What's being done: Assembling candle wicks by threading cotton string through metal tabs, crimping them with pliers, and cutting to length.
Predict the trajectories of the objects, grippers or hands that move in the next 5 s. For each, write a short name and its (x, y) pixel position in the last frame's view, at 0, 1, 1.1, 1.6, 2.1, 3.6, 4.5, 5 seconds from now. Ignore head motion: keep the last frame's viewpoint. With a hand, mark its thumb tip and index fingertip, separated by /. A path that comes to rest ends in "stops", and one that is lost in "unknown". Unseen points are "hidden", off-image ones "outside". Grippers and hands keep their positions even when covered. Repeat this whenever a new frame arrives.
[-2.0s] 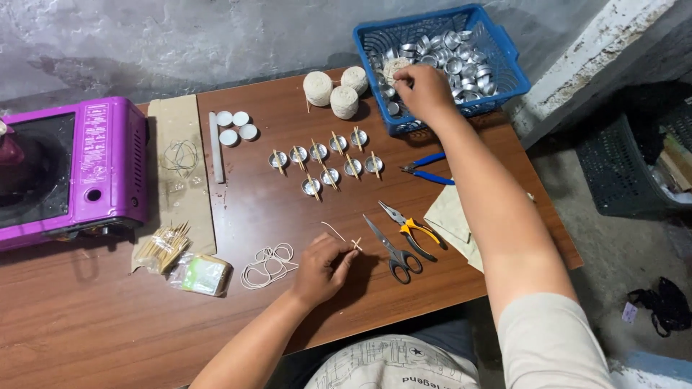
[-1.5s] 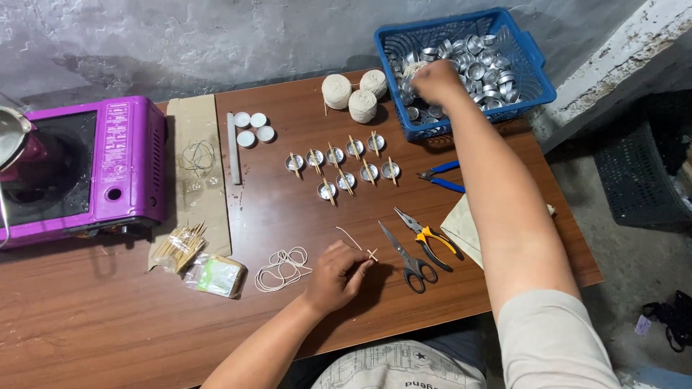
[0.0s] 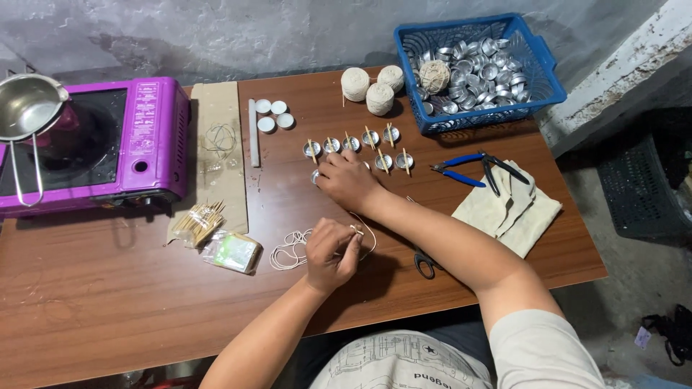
white cotton wick string: (293, 250) (308, 246) (308, 246) (308, 246) (308, 246) (308, 246) (289, 248) (293, 246)
toothpick wick holder: (356, 229) (319, 176) stops
left hand: (360, 234)/(360, 233) (317, 189)/(306, 188) (319, 188)/(307, 187) (322, 187)/(310, 188) (332, 186)/(312, 189) (370, 279)/(373, 256) (355, 223)/(357, 221) (359, 215)/(349, 236)
right hand: (319, 178)/(324, 182) (386, 207)/(386, 202) (387, 208)/(387, 202) (391, 209)/(389, 206) (390, 210)/(390, 207) (378, 221)/(377, 219) (370, 224)/(373, 222) (369, 224)/(370, 223)

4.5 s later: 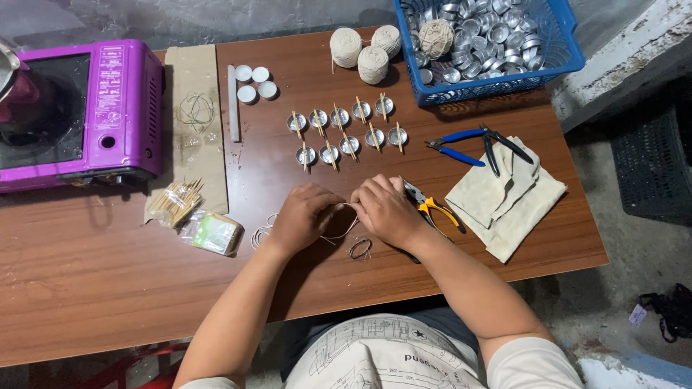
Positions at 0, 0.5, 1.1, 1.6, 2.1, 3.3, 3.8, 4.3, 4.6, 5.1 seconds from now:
left hand: (338, 206)/(340, 204) (340, 199)/(330, 221) (344, 202)/(337, 216) (347, 206)/(340, 213) (348, 206)/(340, 213) (338, 201)/(340, 178) (344, 202)/(348, 195) (338, 199)/(335, 200) (342, 204)/(337, 207) (340, 206)/(337, 209)
right hand: (355, 207)/(358, 205) (353, 208)/(353, 207) (347, 215)/(342, 204) (350, 213)/(350, 212) (349, 214)/(349, 212) (343, 212)/(348, 211) (345, 205)/(347, 206) (380, 249)/(358, 258) outside/(312, 368) (355, 357)/(332, 297)

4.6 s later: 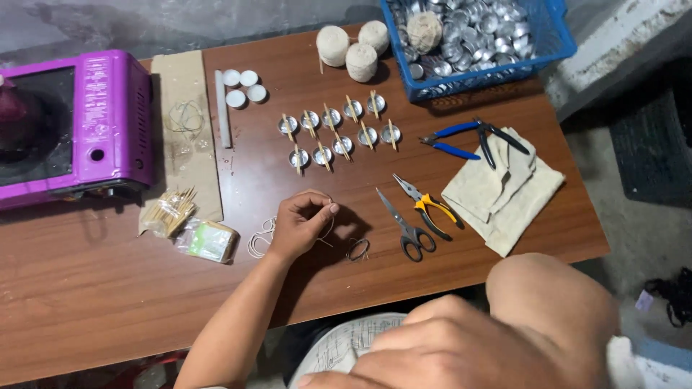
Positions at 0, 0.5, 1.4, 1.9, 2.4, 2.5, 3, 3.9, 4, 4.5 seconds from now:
white cotton wick string: (262, 239) (259, 239) (262, 240) (261, 237) (259, 240) (259, 239) (257, 240) (263, 240) (263, 239) (277, 235)
aluminium tealight cup: hidden hidden hidden hidden hidden hidden (361, 137) (346, 197) (344, 190) (344, 190)
left hand: (336, 206)/(332, 209) (334, 209)/(332, 212) (332, 200)/(323, 207) (333, 200)/(324, 205) (333, 200)/(324, 204) (333, 201)/(326, 202) (322, 190)/(323, 188) (339, 206)/(330, 199) (341, 209)/(332, 201) (205, 180)/(197, 186)
right hand: outside/(304, 383) (347, 370)/(322, 308) (451, 40)/(442, 32) (426, 63)/(415, 63) (421, 51)/(420, 54) (423, 47)/(422, 52) (353, 154)/(352, 127) (342, 202)/(336, 194) (340, 201)/(336, 201) (341, 199)/(342, 201)

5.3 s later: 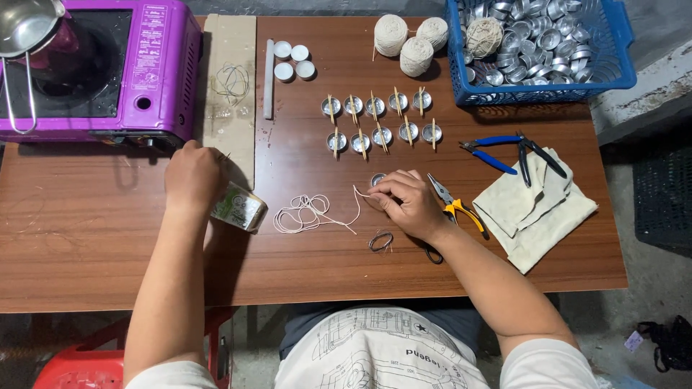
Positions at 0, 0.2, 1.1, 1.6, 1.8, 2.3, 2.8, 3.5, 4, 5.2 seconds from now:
white cotton wick string: (304, 214) (304, 214) (303, 214) (304, 214) (304, 214) (307, 215) (306, 214) (306, 215) (321, 223) (296, 210)
toothpick wick holder: hidden hidden hidden hidden (303, 173) (298, 162) (293, 149) (295, 156) (372, 177) (380, 194)
left hand: (218, 167)/(216, 165) (218, 165)/(215, 163) (217, 135)/(220, 130) (271, 156)/(272, 150) (300, 181)/(301, 170) (291, 174)/(290, 162) (297, 155)/(293, 138) (293, 161)/(295, 148) (372, 191)/(370, 178) (378, 205)/(377, 195)
right hand: (370, 194)/(370, 193) (371, 194)/(370, 193) (373, 193)/(371, 192) (372, 192)/(370, 192) (373, 193)/(371, 192) (376, 191)/(376, 192) (376, 192)/(375, 191) (378, 189)/(376, 189) (385, 187)/(382, 187) (382, 184)/(378, 184)

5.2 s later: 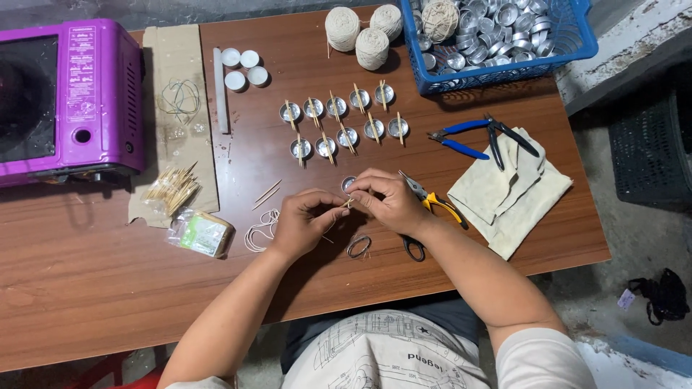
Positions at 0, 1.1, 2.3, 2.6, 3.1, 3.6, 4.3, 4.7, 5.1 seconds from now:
left hand: (350, 212)/(347, 202) (343, 206)/(337, 194) (330, 199)/(332, 202) (347, 208)/(338, 197) (339, 208)/(344, 201) (347, 209)/(348, 202) (343, 211)/(348, 212) (344, 207)/(345, 207) (347, 205)/(348, 205)
right hand: (350, 190)/(346, 191) (348, 197)/(348, 199) (347, 201)/(344, 195) (349, 193)/(347, 196) (346, 197)/(347, 197) (345, 199)/(346, 199) (343, 209)/(340, 191) (343, 202)/(342, 202) (348, 200)/(341, 198)

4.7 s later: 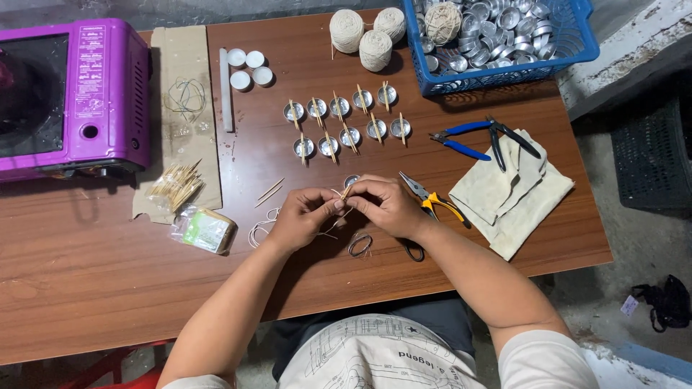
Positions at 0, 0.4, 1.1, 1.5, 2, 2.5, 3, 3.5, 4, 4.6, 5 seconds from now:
left hand: (346, 204)/(347, 205) (349, 202)/(350, 203) (345, 197)/(346, 198) (344, 197)/(347, 199) (345, 198)/(347, 201) (343, 201)/(343, 200) (352, 204)/(352, 204) (346, 203)/(345, 205) (344, 203)/(345, 204) (337, 194)/(342, 197) (340, 201)/(345, 208)
right hand: (346, 199)/(344, 199) (351, 197)/(343, 195) (355, 199)/(340, 189) (357, 200)/(341, 189) (356, 200)/(336, 183) (354, 196)/(352, 192) (351, 196)/(350, 196) (355, 198)/(359, 204) (354, 200)/(359, 208) (440, 163)/(435, 156) (417, 252)/(405, 227)

